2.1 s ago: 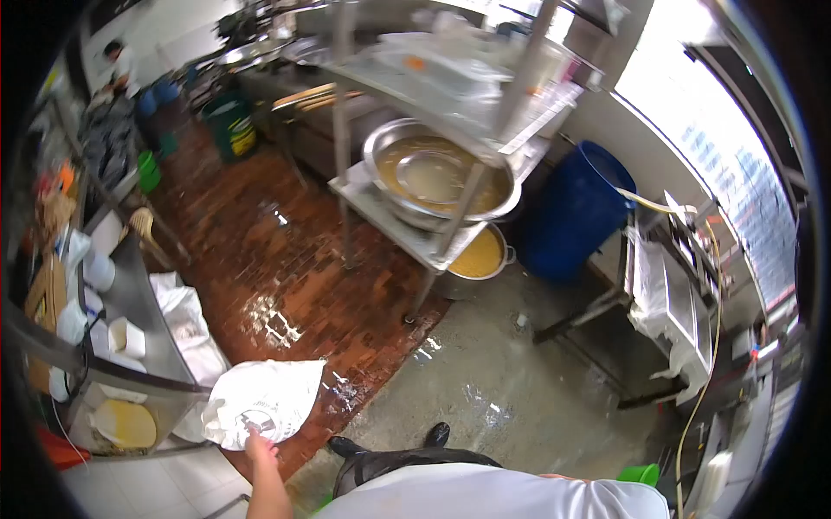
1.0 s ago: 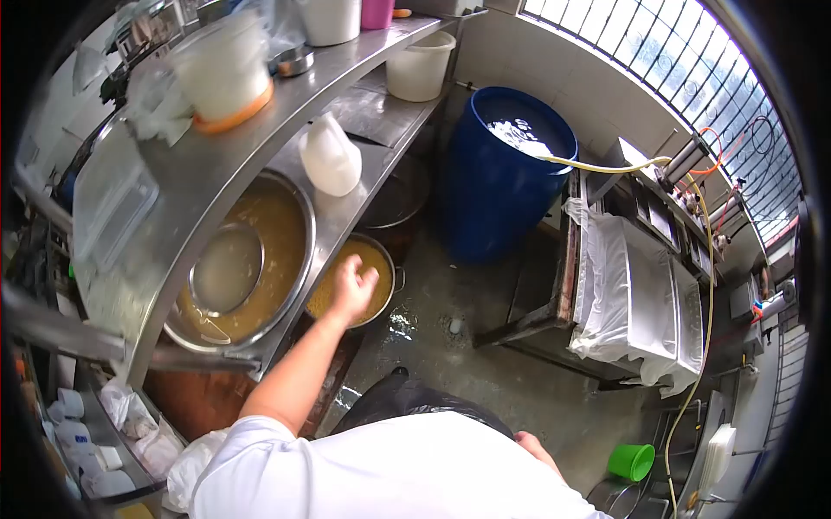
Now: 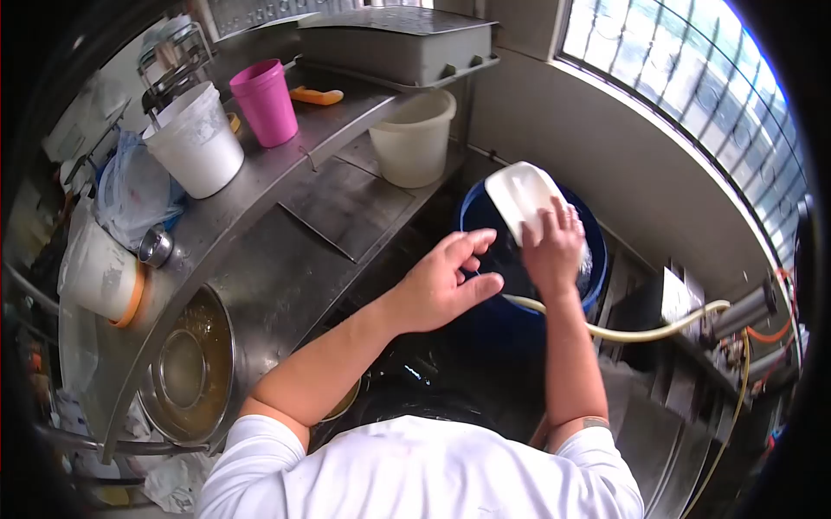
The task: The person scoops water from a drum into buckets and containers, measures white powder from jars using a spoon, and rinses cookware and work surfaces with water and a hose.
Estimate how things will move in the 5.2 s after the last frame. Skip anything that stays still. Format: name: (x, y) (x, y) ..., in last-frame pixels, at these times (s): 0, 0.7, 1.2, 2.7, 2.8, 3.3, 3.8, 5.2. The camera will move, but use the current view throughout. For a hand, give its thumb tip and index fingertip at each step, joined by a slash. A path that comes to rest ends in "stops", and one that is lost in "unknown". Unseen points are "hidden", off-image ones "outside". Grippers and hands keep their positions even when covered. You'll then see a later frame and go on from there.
white plastic jug scoop: (528, 201) (522, 276) (497, 207) (512, 240) (508, 229) (475, 241) (285, 506) (514, 270)
cream plastic bucket: (413, 138) (413, 138) (413, 138) (362, 252) (343, 295) (296, 439) (275, 466) (189, 479)
left hand: (491, 285)/(486, 240) (378, 276)/(369, 270) (395, 260)/(377, 253) (323, 285)/(314, 273) (306, 336)/(293, 323) (289, 479)/(284, 474) (277, 501)/(271, 496) (122, 427)/(132, 439)
right hand: (523, 232)/(544, 208) (531, 264)/(539, 259) (498, 191)/(491, 165) (518, 226)/(522, 215) (515, 228)/(521, 214) (503, 205)/(506, 177) (297, 471)/(268, 463) (503, 237)/(495, 219)

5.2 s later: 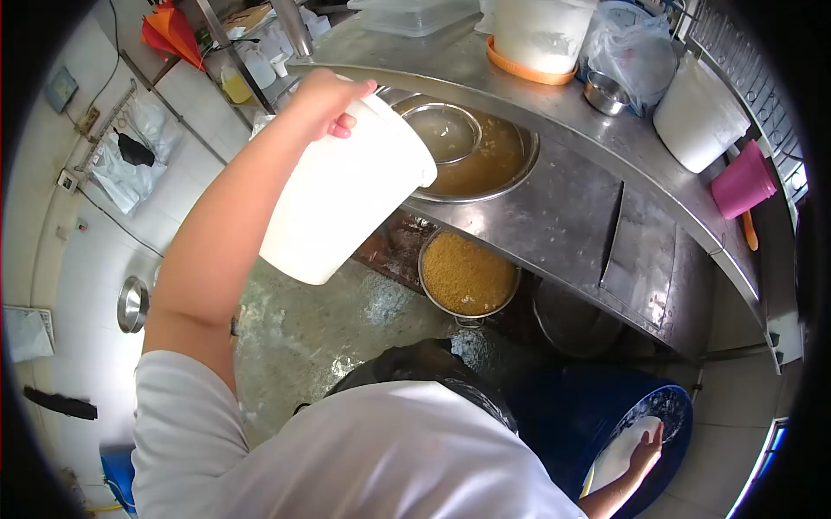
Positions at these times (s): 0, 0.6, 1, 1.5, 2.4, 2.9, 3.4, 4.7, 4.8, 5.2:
white plastic jug scoop: (623, 454) (611, 455) (623, 447) (638, 449) (638, 449) (638, 449) (650, 450) (633, 458) (606, 434) (305, 269)
cream plastic bucket: (344, 182) (330, 177) (313, 228) (380, 314) (376, 296) (386, 310) (454, 347) (481, 356) stops
left hand: (376, 85)/(361, 99) (340, 114)/(328, 117) (268, 227)/(266, 228) (379, 263)/(371, 264) (396, 262)/(392, 263) (358, 310)/(357, 312) (437, 330)/(438, 326) (319, 350)/(311, 348) (307, 353)/(301, 354) (272, 318)/(273, 320)
right hand: (647, 434)/(662, 422) (632, 432)/(640, 426) (649, 425)/(661, 423) (398, 329)/(407, 309) (429, 279)/(425, 286) (413, 332)/(417, 322) (641, 453)/(656, 456) (669, 459)/(669, 470) (649, 428)/(664, 429) (333, 231)/(345, 213)

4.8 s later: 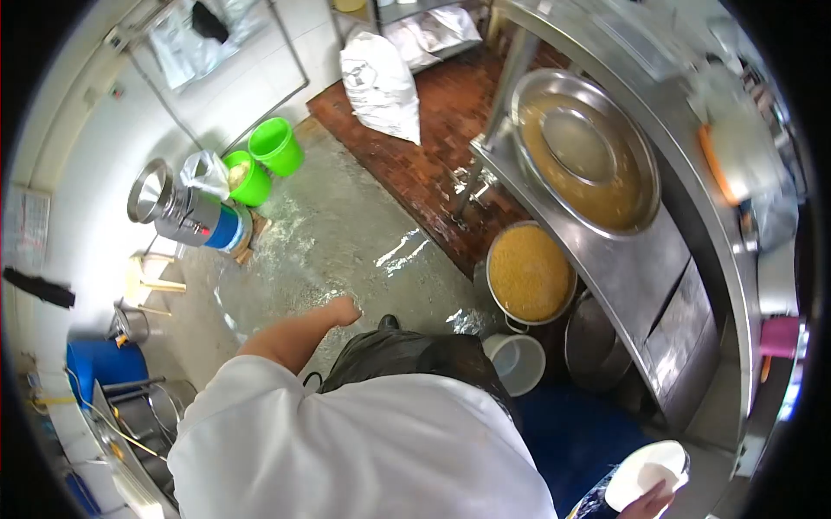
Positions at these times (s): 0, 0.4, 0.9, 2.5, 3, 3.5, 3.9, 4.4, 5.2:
white plastic jug scoop: (647, 475) (473, 253) (643, 382) hidden (350, 171) (247, 84) (217, 75) (224, 67) (280, 83)
left hand: (361, 311)/(350, 308) (346, 267)/(342, 268) (314, 335)/(306, 341) unknown
right hand: (665, 478)/(670, 481) (484, 210)/(500, 195) (666, 337)/(682, 322) unknown

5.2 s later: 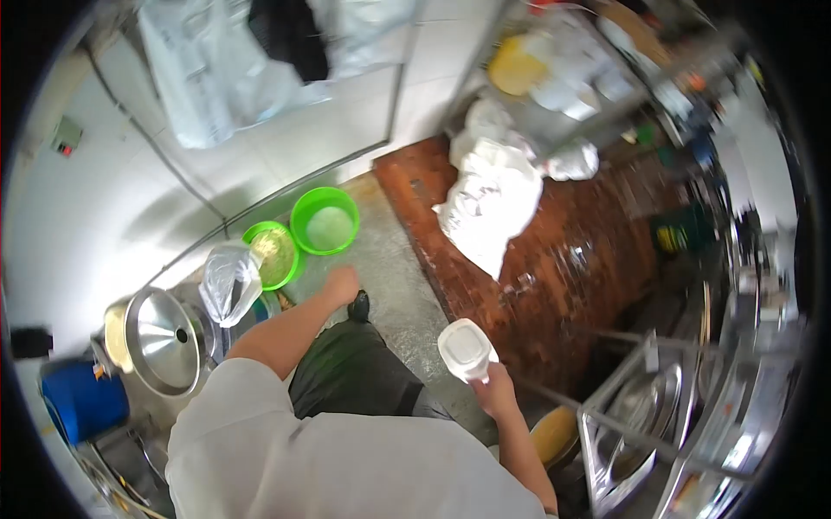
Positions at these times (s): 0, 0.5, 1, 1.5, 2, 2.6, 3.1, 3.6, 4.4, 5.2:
white plastic jug scoop: (466, 350) outside outside outside outside outside outside (549, 498) (512, 325) (382, 197)
left hand: (355, 279)/(353, 280) (516, 494)/(508, 487) (541, 508)/(540, 500) outside/(566, 515) outside/(554, 515) outside/(544, 516) (499, 508)/(490, 500) (471, 471)/(465, 467) (363, 336)/(347, 334) (324, 192)/(318, 195)
right hand: (469, 378)/(479, 367) outside outside outside outside outside outside (569, 500)/(568, 499) (517, 328)/(521, 313) (365, 207)/(371, 199)

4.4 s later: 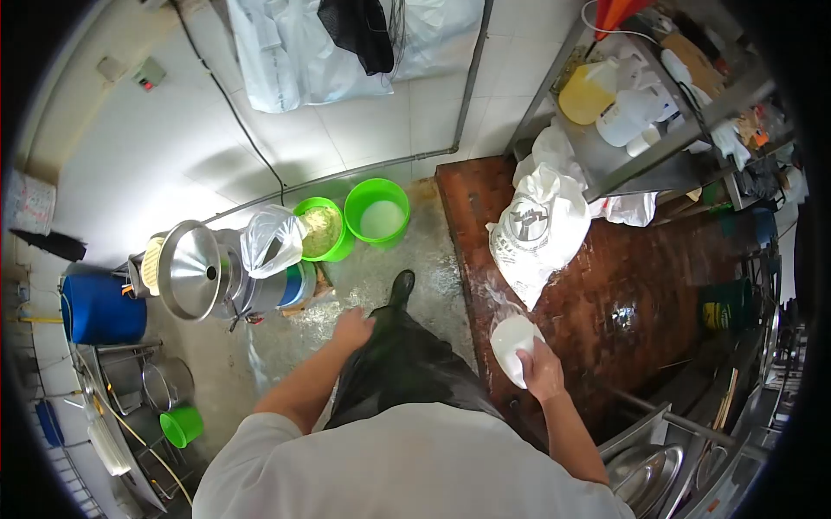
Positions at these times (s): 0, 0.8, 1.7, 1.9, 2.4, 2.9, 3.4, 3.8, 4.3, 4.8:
white plastic jug scoop: (517, 349) (430, 196) (423, 240) (418, 237) (453, 252) (462, 281) (452, 274) (461, 291) (491, 334) (448, 286)
green plastic bucket: (377, 213) (377, 213) (377, 213) (390, 225) (404, 218) (382, 207) (365, 200) (365, 184) (354, 162) (376, 239)
left hand: (373, 320)/(359, 315) (382, 183)/(377, 184) (377, 252)/(378, 241) (367, 247)/(367, 241) (402, 213)/(396, 221) (343, 185)/(347, 200) (310, 176)/(321, 190) (289, 170)/(304, 173) (267, 168)/(284, 165) (381, 285)/(379, 284)
right hand: (520, 353)/(529, 339) (410, 201)/(418, 196) (387, 240)/(396, 241) (391, 241)/(399, 239) (442, 260)/(454, 252) (463, 273)/(471, 265) (455, 259)/(466, 256) (468, 272)/(479, 272) (498, 311)/(509, 308) (424, 279)/(447, 271)

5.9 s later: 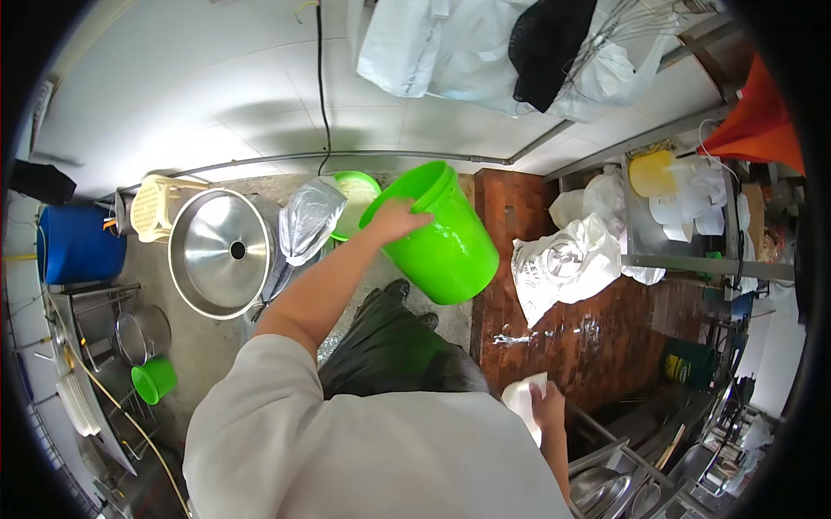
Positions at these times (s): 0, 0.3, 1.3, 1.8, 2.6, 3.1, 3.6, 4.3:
white plastic jug scoop: (523, 405) (526, 406) (498, 420) (431, 476) outside outside outside outside
green plastic bucket: (435, 232) (424, 222) (459, 226) (532, 357) outside outside outside outside
left hand: (429, 222)/(415, 216) (383, 193)/(385, 196) (451, 223)/(446, 223) (534, 322)/(530, 318) outside outside outside outside
right hand: (532, 385)/(543, 389) (526, 405)/(534, 411) (507, 410)/(509, 417) (439, 477)/(445, 482) outside outside outside outside

